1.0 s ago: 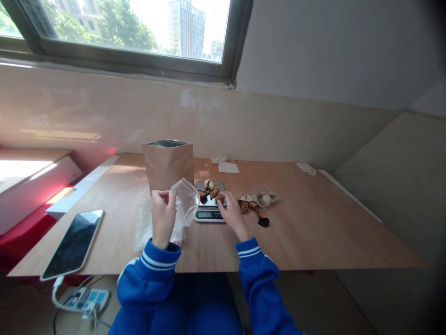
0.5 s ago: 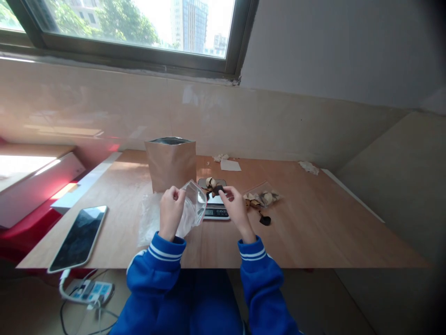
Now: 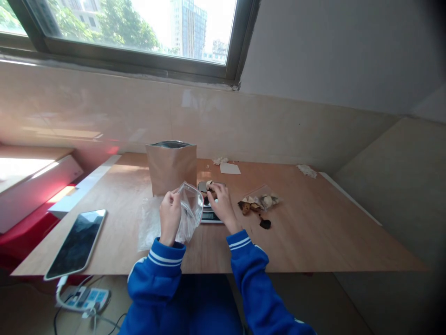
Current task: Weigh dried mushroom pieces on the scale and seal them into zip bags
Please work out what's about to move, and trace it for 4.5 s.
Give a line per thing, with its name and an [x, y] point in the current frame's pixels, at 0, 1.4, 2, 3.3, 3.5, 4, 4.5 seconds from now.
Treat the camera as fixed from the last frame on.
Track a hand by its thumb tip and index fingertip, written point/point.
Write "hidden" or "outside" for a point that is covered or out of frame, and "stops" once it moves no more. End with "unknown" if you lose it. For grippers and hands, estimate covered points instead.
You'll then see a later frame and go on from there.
clear zip bag with red seal: [190, 210] [183, 216] [182, 216] [186, 217] [188, 218] [183, 216] [190, 214]
handful of dark mushroom pieces: [210, 195] [184, 207] [186, 207] [189, 207] [189, 212] [188, 213] [195, 213]
handful of pale mushroom pieces: [210, 185] [210, 185] [212, 188] [193, 196] [183, 201] [177, 212] [183, 211]
left hand: [178, 193]/[177, 203] [172, 196]/[174, 204] [170, 200]/[170, 206] [175, 199]/[176, 207] [177, 201]/[176, 205] [169, 199]/[172, 199] [179, 202]/[180, 211]
right hand: [210, 191]/[208, 186] [190, 187]/[192, 178] [209, 191]/[210, 183] [193, 202]/[187, 189] [191, 202]/[180, 188] [190, 211]/[191, 225] [209, 211]/[197, 216]

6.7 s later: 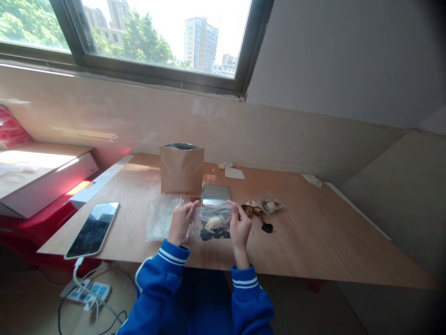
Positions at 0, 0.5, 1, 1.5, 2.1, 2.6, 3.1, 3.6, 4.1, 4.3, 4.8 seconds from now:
clear zip bag with red seal: [213, 221] [218, 222] [212, 227] stops
handful of pale mushroom pieces: [214, 222] [214, 227] [207, 228] [210, 227] [209, 228] [208, 228] [208, 227] [207, 229] stops
left hand: [199, 202]/[196, 218] [203, 215]/[206, 211] [195, 210]/[193, 217] [196, 214]/[197, 213] [195, 213]/[195, 213] [195, 212]/[194, 212] [199, 213]/[199, 213] [197, 213]/[197, 214] [201, 216]/[202, 215] stops
right hand: [236, 205]/[228, 202] [242, 206]/[236, 202] [233, 216]/[228, 216] [237, 215]/[231, 215] [239, 215]/[232, 215] [237, 216]/[231, 217] [236, 215]/[231, 216] [232, 216]/[231, 216] [228, 217]/[226, 217] [228, 218]/[226, 218] [222, 219]/[222, 219]

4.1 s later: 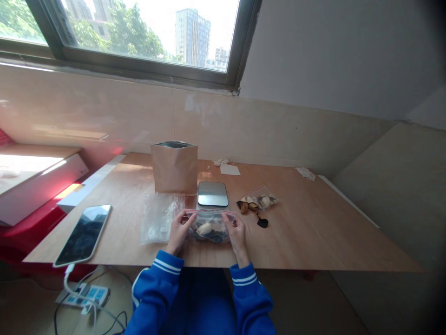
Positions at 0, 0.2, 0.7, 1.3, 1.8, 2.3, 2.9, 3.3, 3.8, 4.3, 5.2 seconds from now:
clear zip bag with red seal: [208, 226] [209, 227] [208, 229] [206, 229] [205, 229] [208, 226] [208, 228] [205, 227] [203, 228] [273, 192] [270, 201]
handful of dark mushroom pieces: [212, 236] [212, 238] [212, 239] [209, 239] [209, 239] [212, 235] [213, 236] [210, 236] [209, 237] [277, 201] hidden
handful of pale mushroom pieces: [204, 228] [204, 229] [203, 231] [202, 232] [200, 231] [202, 229] [203, 230] [200, 230] [199, 232] [271, 193] hidden
left hand: [197, 214]/[197, 213] [197, 215]/[196, 215] [199, 216]/[199, 216] [198, 218]/[198, 218] [195, 214]/[197, 216] [195, 214]/[195, 216] [196, 214]/[196, 216] [189, 211]/[192, 214] [182, 209]/[190, 212] stops
right hand: [223, 214]/[222, 214] [224, 215]/[222, 215] [218, 216]/[218, 217] [202, 219]/[202, 221] [204, 214]/[203, 219] [213, 214]/[210, 217] [218, 216]/[210, 219] [217, 215]/[213, 220] [222, 211]/[212, 219] [287, 175]/[286, 179] [266, 193]/[266, 178]

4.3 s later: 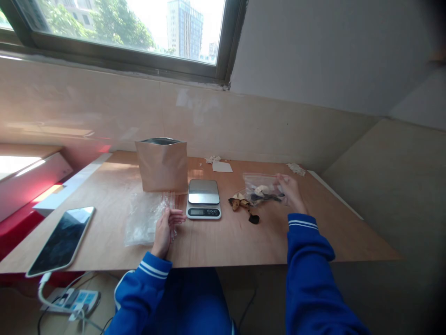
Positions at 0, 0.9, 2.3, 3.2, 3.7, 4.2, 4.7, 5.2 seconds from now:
clear zip bag with red seal: [263, 189] [261, 198] [267, 201] stops
handful of dark mushroom pieces: [267, 197] hidden [273, 208] stops
handful of pale mushroom pieces: [261, 190] hidden [266, 200] stops
handful of brown mushroom pieces: [239, 203] [239, 203] [234, 196] [195, 190] [199, 189] [199, 189] [199, 189] [205, 188]
black mushroom piece: [254, 219] [254, 219] [254, 219] [254, 219] [248, 213] [204, 193] stops
left hand: [169, 207]/[181, 214] [173, 208]/[183, 216] [174, 209]/[184, 217] [176, 209]/[185, 220] [176, 210]/[185, 221] [175, 209]/[185, 220] [186, 209]/[190, 208] [193, 190]/[198, 185]
right hand: [277, 172]/[277, 175] [257, 190]/[258, 175] [232, 195]/[234, 196] [196, 188]/[195, 184] [244, 209]/[242, 206] [206, 193]/[202, 187] [220, 194]/[215, 187] [225, 192]/[218, 188]

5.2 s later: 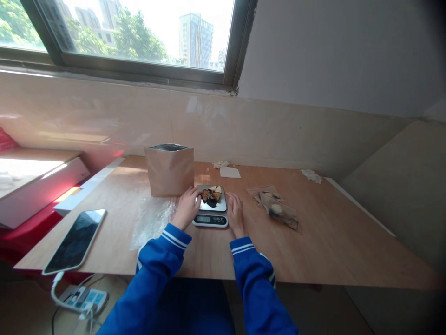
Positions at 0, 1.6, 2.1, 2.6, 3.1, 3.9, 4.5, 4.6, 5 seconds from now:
dark curled mushroom piece: hidden hidden hidden [178, 165] [205, 169] [203, 195] [201, 203] stops
tan mushroom piece: hidden hidden hidden hidden hidden [219, 196] [224, 204] stops

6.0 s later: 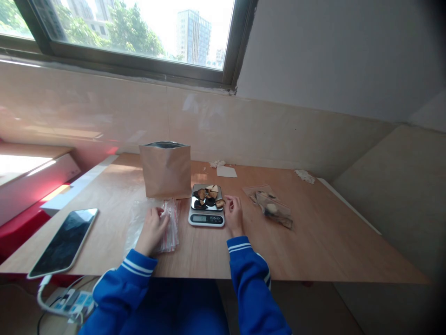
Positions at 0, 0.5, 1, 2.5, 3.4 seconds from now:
clear zip bag with red seal: [155, 221] [151, 216] [168, 213] [164, 216] [177, 209]
tan mushroom piece: [220, 203] [220, 203] [220, 203] [227, 211] hidden
left hand: [168, 214]/[164, 214] [163, 211]/[161, 213] [162, 210]/[157, 211] [161, 196]/[154, 208] [169, 194]/[164, 207]
right hand: [229, 202]/[224, 198] [223, 205]/[218, 203] [196, 211]/[194, 220] [229, 199]/[224, 204] [222, 200]/[217, 199]

